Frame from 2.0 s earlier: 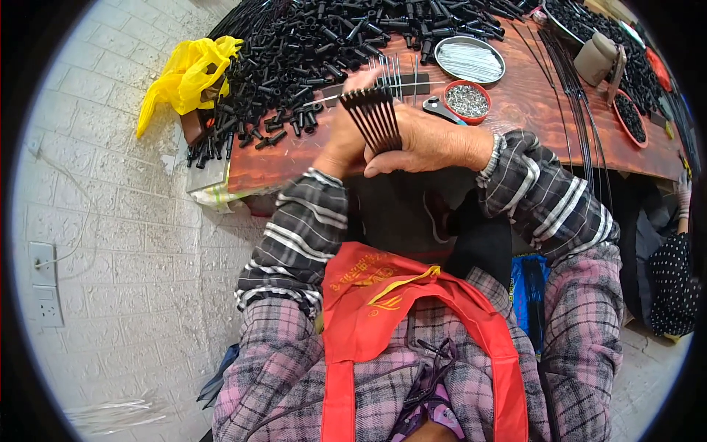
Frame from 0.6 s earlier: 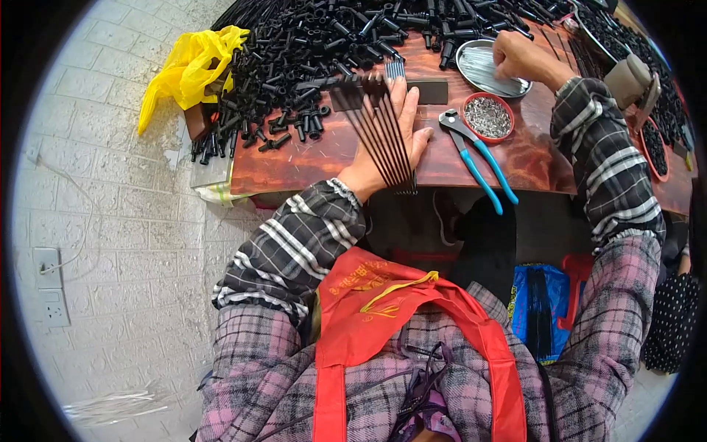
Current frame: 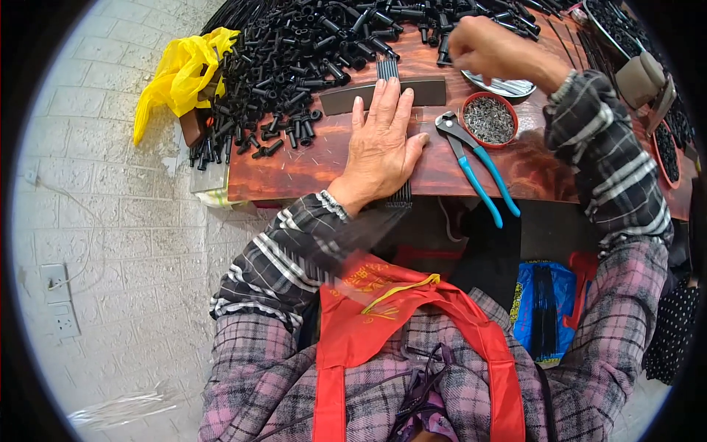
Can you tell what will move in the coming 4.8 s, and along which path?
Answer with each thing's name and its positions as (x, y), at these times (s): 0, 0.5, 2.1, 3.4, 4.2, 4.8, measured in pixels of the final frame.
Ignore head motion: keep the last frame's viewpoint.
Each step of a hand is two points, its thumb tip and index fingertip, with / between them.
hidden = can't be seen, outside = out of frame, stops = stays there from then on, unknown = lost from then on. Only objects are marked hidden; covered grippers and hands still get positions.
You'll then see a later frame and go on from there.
bundle of black umbrella ribs: (398, 201) (393, 216) hidden (400, 218) (401, 164) (409, 169)
long metal alignment rod: hidden (344, 358) hidden (330, 351) (377, 32) (378, 133)
short thin silver wire: (453, 60) (406, 61) (402, 61) (395, 60) hidden hidden
right hand: (493, 67)/(490, 64) (444, 79)/(423, 69) (434, 68)/(413, 62) (406, 43)/(395, 37) (480, 296)/(487, 293) (442, 302)/(440, 293)

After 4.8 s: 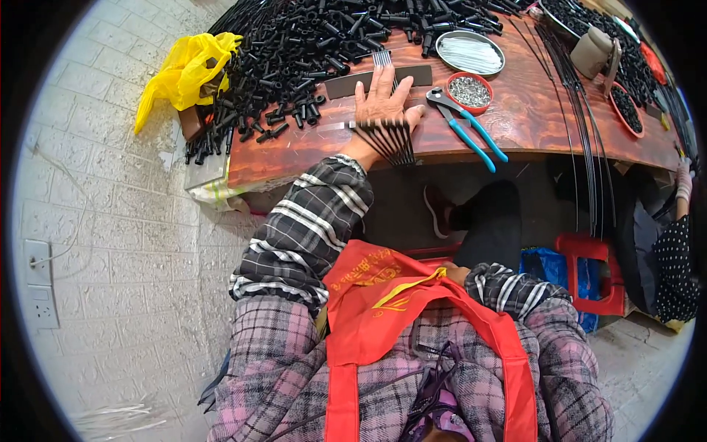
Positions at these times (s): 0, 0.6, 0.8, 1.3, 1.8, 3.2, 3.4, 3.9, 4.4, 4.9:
bundle of black umbrella ribs: (399, 155) (396, 160) (389, 152) (393, 144) (406, 167) (396, 188) (396, 187) (395, 183) (393, 180) (398, 192)
long metal alignment rod: (370, 124) (378, 172) (361, 96) (365, 47) (404, 202) (385, 234) (383, 216) (377, 175) (371, 136) (395, 274)
left hand: (429, 120)/(416, 87) (426, 123)/(414, 90) (424, 123)/(411, 91) (426, 121)/(414, 90) (431, 126)/(420, 93) (426, 139)/(414, 107) unknown
right hand: (438, 295)/(434, 289) (425, 286)/(428, 283) (411, 281)/(415, 279) (453, 285)/(456, 280) (502, 62)/(502, 59) (419, 65)/(405, 61) (418, 65)/(402, 60) (423, 56)/(404, 53) (417, 58)/(395, 55) (418, 60)/(393, 58)

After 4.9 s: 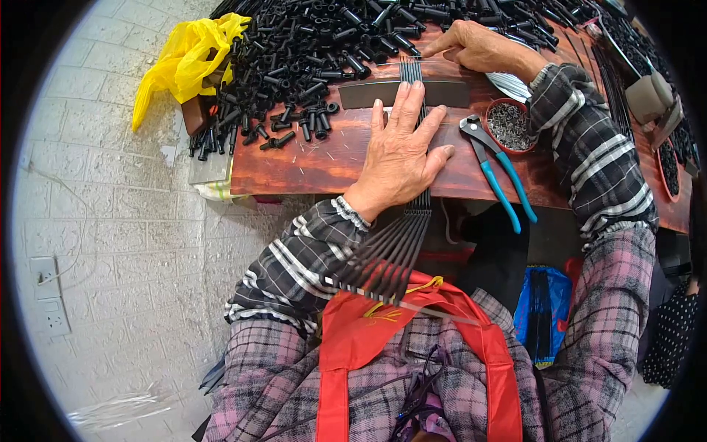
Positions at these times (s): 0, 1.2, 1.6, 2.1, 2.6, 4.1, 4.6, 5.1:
long metal alignment rod: (400, 303) (398, 166) (392, 282) (375, 320) (384, 198) (387, 240) (386, 239) (394, 304)
right hand: (457, 57)/(428, 51) (456, 68)/(416, 66) (455, 66)/(419, 65) (461, 66)/(423, 65) (467, 72)/(426, 68) (458, 68)/(424, 64) stops

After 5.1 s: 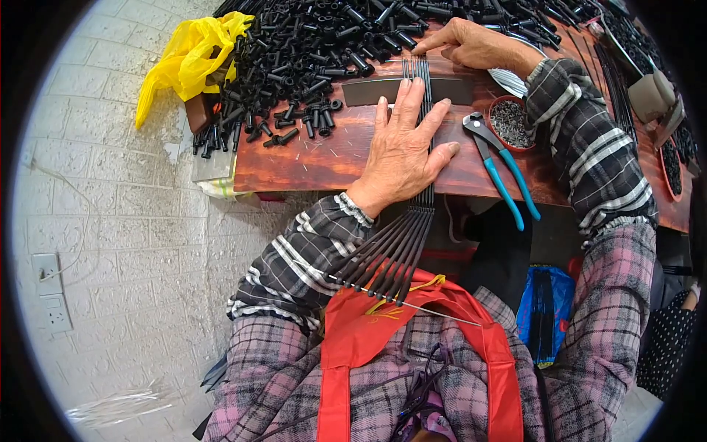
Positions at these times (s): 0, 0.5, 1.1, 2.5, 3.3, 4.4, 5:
bundle of black umbrella ribs: (419, 213) (420, 208) (421, 180) (389, 232) (507, 140) (362, 204) (303, 320)
long metal alignment rod: (398, 302) (399, 250) (417, 133) hidden hidden hidden hidden
short thin silver wire: hidden hidden hidden (435, 246) hidden hidden (295, 272)
short thin silver wire: (413, 56) hidden hidden (433, 235) hidden hidden (302, 262)
left hand: (460, 158)/(452, 114) (460, 156)/(451, 112) (463, 145)/(455, 95) (297, 76)/(337, 89) (377, 195)/(426, 192) (341, 245)/(353, 232) (93, 291)/(139, 185)
right hand: (458, 65)/(424, 63) (438, 58)/(410, 47) (423, 237)/(421, 201) (420, 117)/(414, 118) (430, 171)/(423, 165) (372, 281)/(392, 247) (335, 273)/(332, 270)

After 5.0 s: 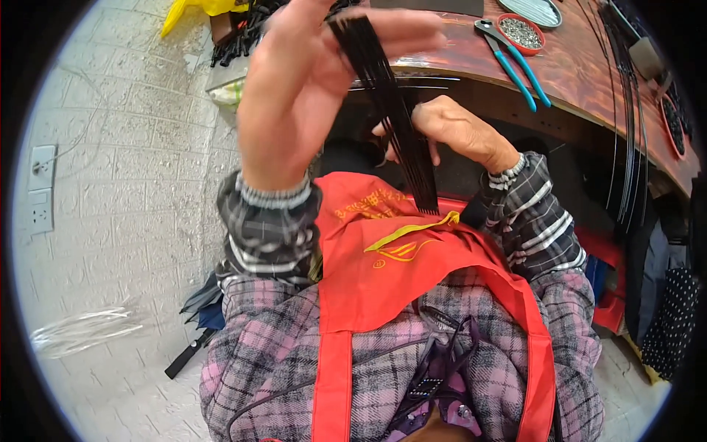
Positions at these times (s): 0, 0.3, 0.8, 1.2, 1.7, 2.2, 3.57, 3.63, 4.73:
bundle of black umbrella ribs: (407, 144) (387, 132) (420, 167) (455, 181) (466, 193) (460, 195) (454, 208) (454, 208) (448, 187)
short thin silver wire: (414, 87) (380, 48) (413, 71) (458, 89) (470, 103) (461, 110) (459, 134) (458, 134) (451, 118)
short thin silver wire: (425, 77) (395, 37) (421, 61) (453, 79) (456, 92) (450, 100) (458, 125) (457, 126) (452, 110)
left hand: outside (266, 70)/(305, 51) (376, 69)/(387, 68) (439, 106)/(439, 97) (450, 122)/(451, 111) (442, 130)/(442, 126) (390, 27)/(395, 19) (392, 26)/(394, 18) (386, 67)/(378, 55)
right hand: (415, 133)/(395, 149) (377, 97)/(381, 122) (403, 123)/(404, 145) (443, 140)/(439, 157) (454, 150)/(447, 167) (451, 156)/(442, 169) (457, 175)/(453, 195) (458, 175)/(451, 192) (452, 166)/(446, 181)

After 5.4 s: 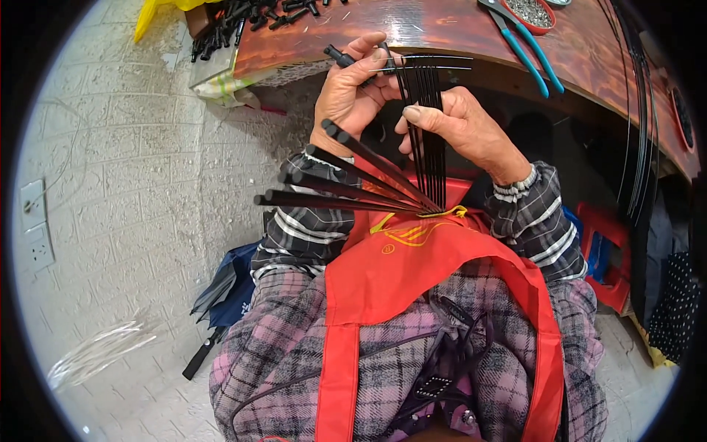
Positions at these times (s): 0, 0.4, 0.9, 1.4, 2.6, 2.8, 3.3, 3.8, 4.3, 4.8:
black plastic umbrella top notch: (387, 57) (389, 53) (386, 54) (386, 57) (402, 55) (403, 56) (402, 52) (388, 47) (379, 46) (393, 46)
left hand: (380, 61)/(388, 46) (382, 58)/(392, 39) (381, 58)/(386, 39) (381, 61)/(390, 41) (396, 69)/(405, 43) (395, 69)/(404, 41) (393, 87)/(406, 48) (394, 62)/(401, 57) (387, 65)/(385, 61) (393, 66)/(395, 59)

